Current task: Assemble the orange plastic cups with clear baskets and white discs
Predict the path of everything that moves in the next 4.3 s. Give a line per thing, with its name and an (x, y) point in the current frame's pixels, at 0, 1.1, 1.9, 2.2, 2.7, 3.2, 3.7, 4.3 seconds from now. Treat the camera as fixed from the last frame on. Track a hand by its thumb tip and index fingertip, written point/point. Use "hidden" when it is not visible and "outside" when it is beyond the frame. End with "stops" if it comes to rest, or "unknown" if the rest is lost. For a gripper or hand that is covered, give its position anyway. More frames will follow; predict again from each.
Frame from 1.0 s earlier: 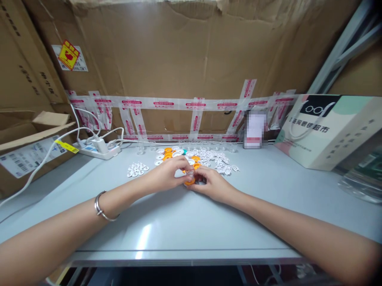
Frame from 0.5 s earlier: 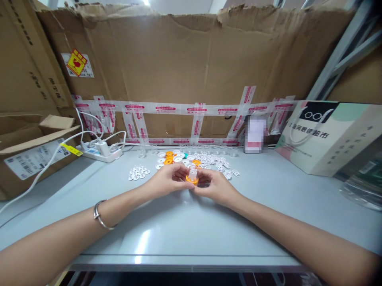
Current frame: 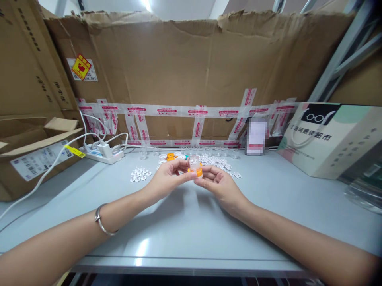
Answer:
orange plastic cap: (196, 172) (197, 175) (195, 173) (195, 175) (194, 182) (195, 174) (198, 173) (193, 189)
clear plastic cup: (194, 164) (194, 166) (194, 166) (195, 168) (194, 176) (193, 167) (193, 168) (191, 180)
white lens basket: (194, 165) (195, 168) (195, 166) (195, 168) (194, 177) (193, 167) (194, 168) (192, 179)
left hand: (196, 173)/(196, 170) (198, 176)/(199, 174) (198, 176)/(197, 170) (198, 178)/(199, 174) (196, 187)/(196, 184) (199, 179)/(200, 175) (201, 179)/(201, 175) (197, 182)/(198, 173)
right hand: (195, 181)/(196, 171) (200, 180)/(201, 175) (200, 177)/(200, 170) (201, 177)/(200, 168) (200, 183)/(200, 177) (200, 179)/(201, 169) (203, 177)/(201, 170) (196, 188)/(191, 179)

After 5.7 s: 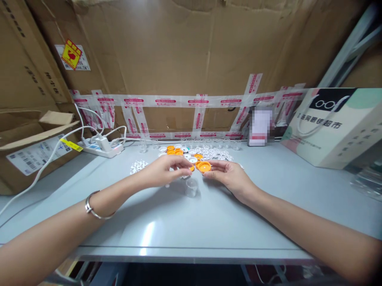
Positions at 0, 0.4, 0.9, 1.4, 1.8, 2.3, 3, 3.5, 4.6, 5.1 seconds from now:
orange plastic cap: (204, 167) (202, 169) (201, 172) (201, 175) (201, 174) (201, 173) (199, 173) (194, 183) stops
clear plastic cup: (191, 188) (191, 188) (191, 188) (191, 188) (191, 188) (191, 188) (191, 185) (186, 168) (188, 177) (188, 175)
white lens basket: (186, 176) (187, 174) (198, 165) (198, 171) (198, 170) (199, 168) (199, 167) (193, 175) (190, 178) (190, 176)
left hand: (192, 174)/(193, 170) (187, 176)/(191, 175) (199, 168)/(201, 160) (197, 173)/(210, 169) (196, 172)/(209, 168) (199, 169)/(201, 168) (189, 195)/(191, 186) (189, 177)/(196, 163) (188, 183)/(200, 180) (188, 182)/(204, 172)
right hand: (203, 174)/(203, 163) (203, 177)/(200, 163) (201, 180)/(195, 163) (201, 181)/(194, 166) (200, 182)/(193, 166) (200, 180)/(193, 166) (200, 177)/(197, 169) (195, 186)/(186, 179) stops

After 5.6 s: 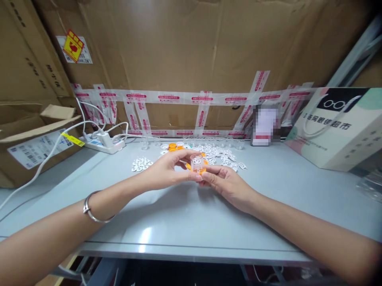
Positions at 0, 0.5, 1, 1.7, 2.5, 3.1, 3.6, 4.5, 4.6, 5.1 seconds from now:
orange plastic cap: (199, 171) (202, 163) (202, 163) (200, 171) (259, 153) stops
clear plastic cup: (198, 164) (198, 155) (198, 154) (200, 166) (260, 145) (261, 145) stops
white lens basket: (198, 164) (198, 157) (198, 156) (200, 166) (259, 146) (260, 146) stops
left hand: (200, 175)/(204, 159) (203, 166)/(205, 162) (204, 167)/(207, 164) (200, 177)/(202, 171) (198, 176)/(201, 165) (196, 176)/(200, 169) (178, 146)/(179, 148) (150, 153)/(152, 154) (134, 156)/(137, 157) (130, 168)/(132, 165)
right hand: (201, 175)/(192, 171) (205, 171)/(201, 162) (209, 167)/(201, 165) (200, 176)/(200, 165) (255, 149)/(259, 148) (259, 148)/(265, 147) (241, 134)/(237, 136) (207, 168)/(202, 165) (206, 169)/(201, 166) (202, 170)/(198, 168)

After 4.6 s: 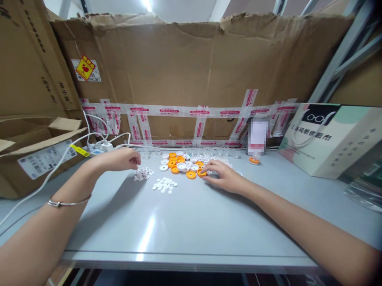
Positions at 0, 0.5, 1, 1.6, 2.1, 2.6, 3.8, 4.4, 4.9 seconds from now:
orange plastic cap: (191, 175) (191, 175) (191, 175) (191, 175) (191, 179) (193, 181) (198, 192) (197, 192) (195, 191)
small white disc: hidden (135, 176) (160, 183) (198, 193) (198, 193) (198, 193) hidden hidden hidden
left hand: (138, 166)/(140, 166) (133, 177)/(135, 175) (180, 190)/(182, 194) (190, 179)/(193, 176) (190, 182)/(190, 184) (194, 187)/(196, 178) (198, 198)/(201, 184) (162, 168)/(163, 168) (169, 182)/(170, 183)
right hand: (205, 178)/(200, 175) (201, 179)/(197, 176) (209, 171)/(206, 171) (210, 171)/(207, 171) (208, 173)/(207, 175) (209, 173)/(207, 175) (205, 198)/(203, 189) (199, 198)/(195, 188) (196, 197)/(194, 188)

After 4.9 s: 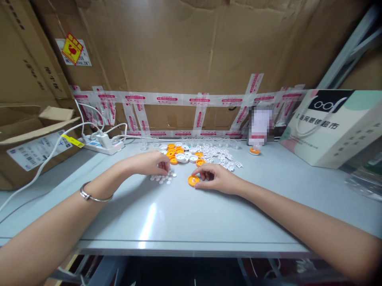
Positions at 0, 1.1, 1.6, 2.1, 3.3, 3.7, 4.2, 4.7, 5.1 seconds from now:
small white gear: (169, 172) (192, 179) stops
small white gear: hidden hidden hidden hidden (176, 175) (193, 161) (194, 169) (195, 173) hidden
left hand: (167, 173)/(168, 174) (191, 178)/(192, 178) (189, 175)/(190, 175) (184, 181)/(192, 186) (176, 176)/(177, 177) (193, 164)/(189, 168) (195, 168)/(193, 173) (197, 173)/(197, 178) (133, 142)/(133, 145)
right hand: (195, 187)/(192, 178) (196, 187)/(191, 178) (195, 187)/(191, 178) (196, 187)/(191, 179) (196, 187)/(189, 175) (199, 168)/(196, 158) (200, 172)/(192, 169) (200, 177)/(194, 176) (205, 171)/(200, 173)

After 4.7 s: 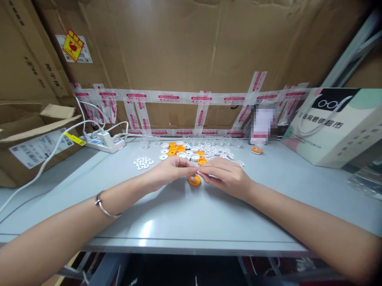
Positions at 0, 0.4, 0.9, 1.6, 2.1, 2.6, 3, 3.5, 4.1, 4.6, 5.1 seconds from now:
clear plastic basket stem: hidden hidden (138, 150) (195, 176) (193, 165) (201, 172) hidden hidden hidden hidden hidden
left hand: (200, 172)/(200, 177) (135, 141)/(135, 144) (137, 152)/(136, 152) (193, 175)/(197, 178) (190, 168)/(192, 168) (195, 176)/(202, 175) (197, 176)/(200, 178) (196, 175)/(201, 176) (196, 177)/(201, 175) (186, 180)/(195, 183) (186, 179)/(196, 181)

